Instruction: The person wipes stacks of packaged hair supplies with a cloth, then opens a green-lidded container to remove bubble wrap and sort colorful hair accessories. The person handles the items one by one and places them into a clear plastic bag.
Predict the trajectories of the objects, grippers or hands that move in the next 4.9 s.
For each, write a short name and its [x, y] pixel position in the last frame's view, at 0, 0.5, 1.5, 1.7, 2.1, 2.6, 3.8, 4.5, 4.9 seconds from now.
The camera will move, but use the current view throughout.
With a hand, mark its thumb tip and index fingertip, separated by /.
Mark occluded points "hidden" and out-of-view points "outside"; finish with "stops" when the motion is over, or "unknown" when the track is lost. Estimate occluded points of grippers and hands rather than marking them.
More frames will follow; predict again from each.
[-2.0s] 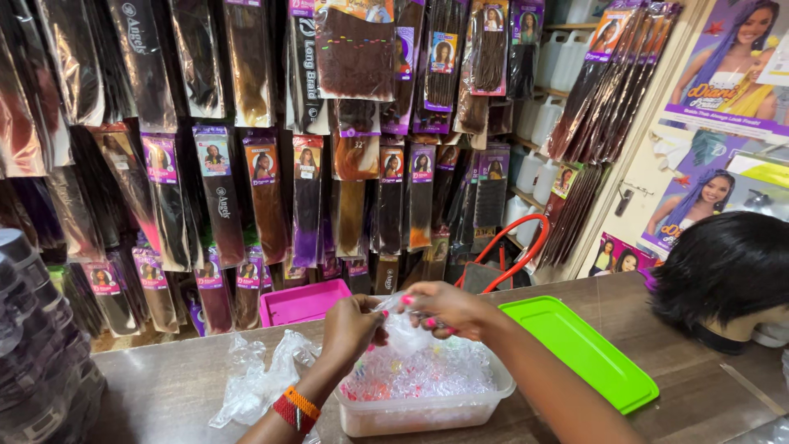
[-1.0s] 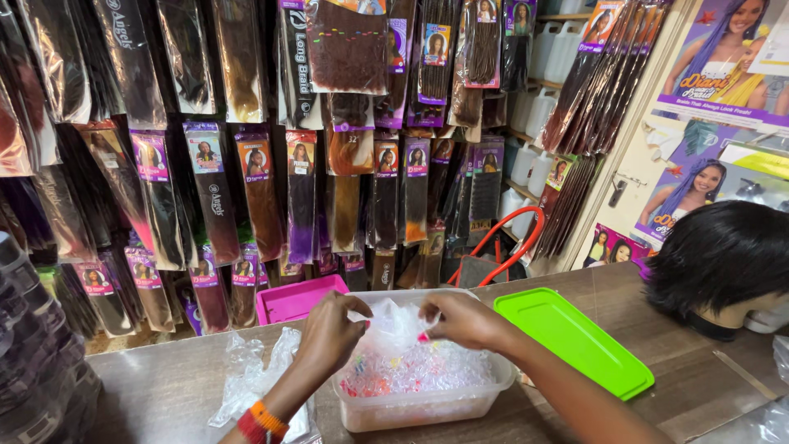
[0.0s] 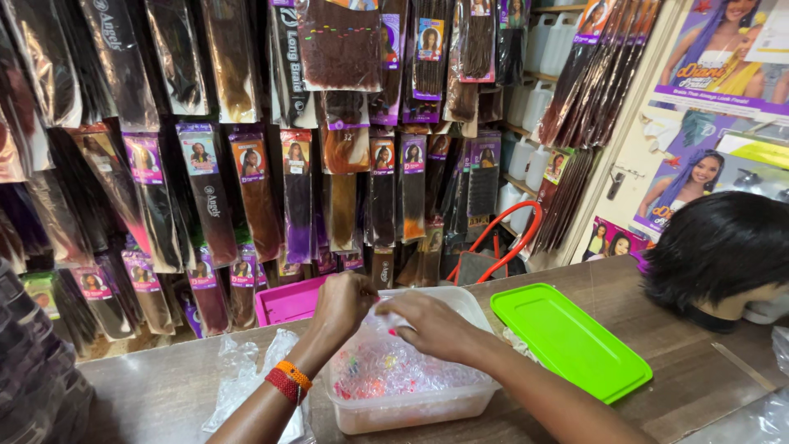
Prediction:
clear plastic bag of beads: [382, 318] [383, 332] [383, 332] [383, 332] [383, 332] [383, 332] [389, 334] stops
left hand: [370, 298]/[373, 293] [377, 387]/[358, 368] [398, 315]/[397, 293] [376, 305]/[376, 289] [376, 320]/[371, 306] [377, 315]/[371, 294] [357, 294]/[363, 289] [384, 379]/[376, 355] [405, 394]/[395, 344]
right hand: [397, 332]/[385, 316] [426, 393]/[428, 342] [416, 317]/[394, 291] [394, 304]/[375, 284] [391, 315]/[380, 302] [390, 303]/[379, 294] [406, 308]/[417, 295] [438, 368]/[450, 333] [430, 384]/[421, 342]

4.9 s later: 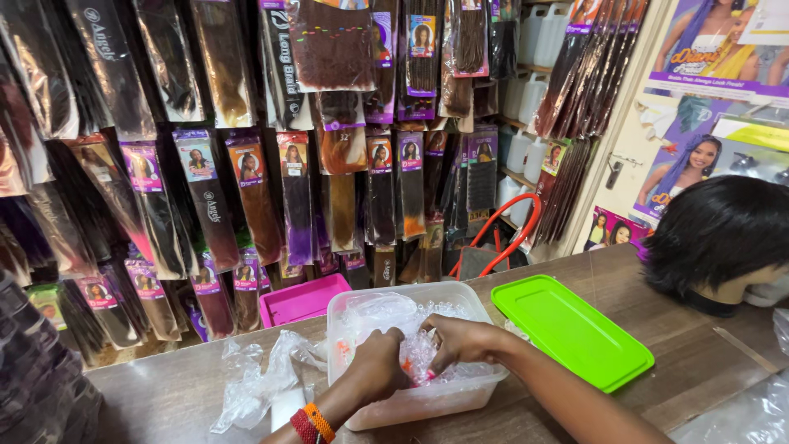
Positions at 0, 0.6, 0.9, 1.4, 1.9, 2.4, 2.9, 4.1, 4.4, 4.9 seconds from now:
clear plastic bag of beads: [382, 314] [382, 314] [382, 314] [382, 314] [382, 314] [382, 314] [382, 314] [382, 314] [382, 314] [371, 344]
orange hair bead: hidden [402, 286] [385, 292] [387, 329] [388, 315] [390, 298] [401, 294] [391, 294] [383, 298] [365, 332]
left hand: [410, 387]/[399, 338] [412, 309]/[406, 298] [394, 312]/[390, 300] [385, 322]/[380, 295] [366, 326]/[369, 312] [388, 309]/[388, 299] [398, 302]/[395, 290] [387, 296]/[397, 286] [381, 294]/[392, 290] [371, 313]/[355, 303]
right hand: [434, 377]/[424, 335] [428, 311]/[410, 283] [409, 318]/[394, 292] [405, 312]/[387, 298] [391, 333]/[397, 323] [403, 297]/[400, 298] [412, 297]/[404, 287] [407, 307]/[409, 290] [406, 309]/[405, 292] [404, 321]/[420, 312]

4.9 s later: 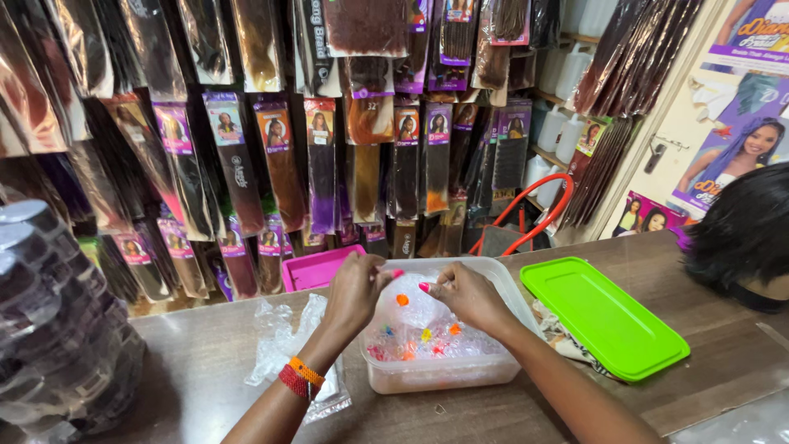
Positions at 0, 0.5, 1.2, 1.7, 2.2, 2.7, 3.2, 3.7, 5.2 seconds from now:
orange hair bead: [402, 300] [402, 300] [402, 300] [402, 300] [402, 300] [402, 300] [402, 300] hidden [405, 276]
left hand: [396, 279]/[381, 268] [371, 272]/[378, 270] [445, 338]/[440, 329] [461, 314]/[445, 283] [402, 286]/[401, 258] [424, 317]/[427, 285] [449, 340]/[436, 314] [427, 289]/[418, 259] [374, 262]/[375, 268]
right hand: [428, 289]/[444, 282] [436, 267]/[441, 269] [481, 348]/[473, 296] [468, 318]/[449, 276] [423, 291]/[408, 259] [463, 304]/[449, 269] [461, 339]/[442, 286] [440, 278]/[426, 254] [443, 267]/[450, 265]

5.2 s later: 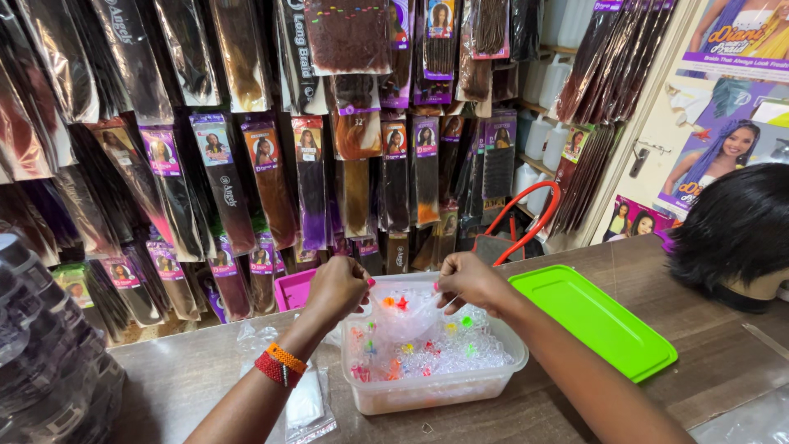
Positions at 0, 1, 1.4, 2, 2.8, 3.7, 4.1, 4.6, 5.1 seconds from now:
clear plastic bag of beads: [404, 314] [419, 294] [411, 303] [384, 308] [393, 313] [400, 313] [402, 308] [405, 306] [409, 299]
orange hair bead: [388, 301] [406, 292] hidden hidden hidden hidden hidden hidden hidden
left hand: [365, 281]/[366, 287] [388, 257]/[383, 258] [408, 307]/[407, 290] [391, 272]/[380, 265] [368, 309]/[369, 312] [414, 274]/[422, 277] [420, 274]/[422, 285] [421, 278]/[423, 271] [411, 269]/[416, 261]
right hand: [435, 284]/[442, 283] [455, 273]/[456, 271] [461, 261]/[462, 254] [436, 277]/[444, 276] [423, 275]/[425, 275] [419, 288]/[416, 282] [429, 264]/[434, 262] [428, 264]/[431, 264] [428, 265]/[423, 263]

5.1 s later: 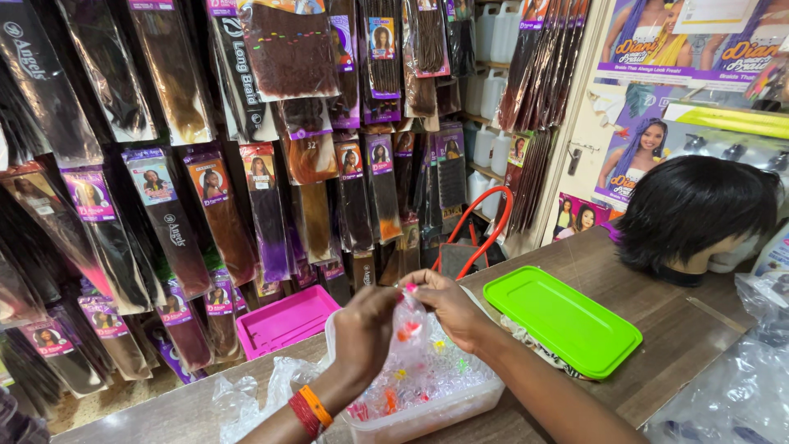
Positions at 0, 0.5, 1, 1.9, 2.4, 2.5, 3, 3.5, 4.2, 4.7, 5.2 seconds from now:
clear plastic bag of beads: [404, 335] [407, 344] [404, 354] [405, 336] [412, 350] [413, 348] [417, 352] [422, 370] [404, 357] [405, 348] [409, 360]
left hand: [393, 299]/[398, 291] [397, 308]/[401, 312] [405, 310]/[410, 310] [376, 304]/[377, 313] [414, 303]/[412, 313] [413, 304]/[415, 314] [414, 318]/[418, 316] [407, 336]/[417, 322] [392, 326]/[388, 328] [388, 311]/[390, 320] [403, 327]/[401, 332]
right hand: [408, 292]/[403, 290] [422, 307]/[425, 292] [425, 315]/[417, 303] [438, 317]/[445, 313] [421, 304]/[426, 298] [423, 297]/[428, 295] [422, 301]/[422, 307] [423, 319]/[426, 327] [417, 330]/[414, 326] [417, 331]/[419, 312] [420, 328]/[423, 322]

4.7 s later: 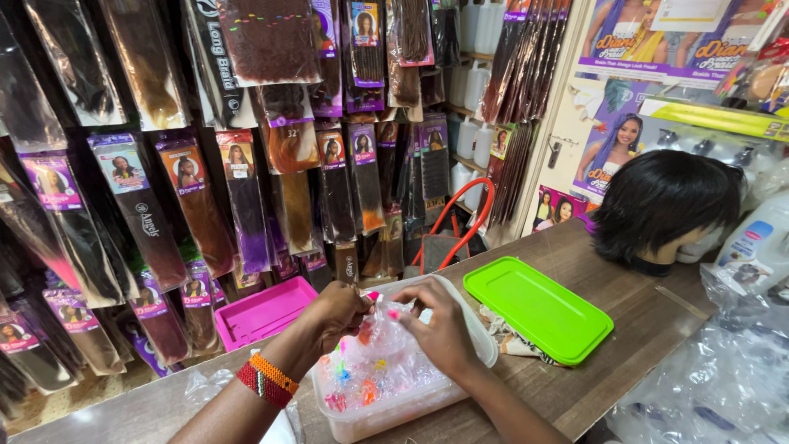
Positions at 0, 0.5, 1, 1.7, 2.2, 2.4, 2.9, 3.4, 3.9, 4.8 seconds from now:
clear plastic bag of beads: [385, 335] [389, 347] [393, 345] [385, 330] [392, 293] [406, 296] [269, 341] outside outside outside
empty crumpled clear plastic bag: [210, 387] [210, 387] [210, 387] [210, 387] [210, 387] [210, 387] [210, 387] [210, 387] outside [334, 305]
left hand: [369, 300]/[371, 309] [383, 315]/[381, 320] [380, 307]/[382, 313] [360, 295]/[362, 287] [392, 302]/[391, 283] [394, 289]/[401, 287] [261, 349]/[253, 325] outside outside [251, 313]/[249, 299]
right hand: [396, 318]/[399, 300] [400, 316]/[402, 310] [407, 307]/[411, 304] [388, 341]/[406, 295] [422, 283]/[411, 261] [424, 306]/[420, 279] [315, 352]/[305, 322] outside/[158, 434] [233, 424]/[221, 397] [392, 264]/[396, 271]

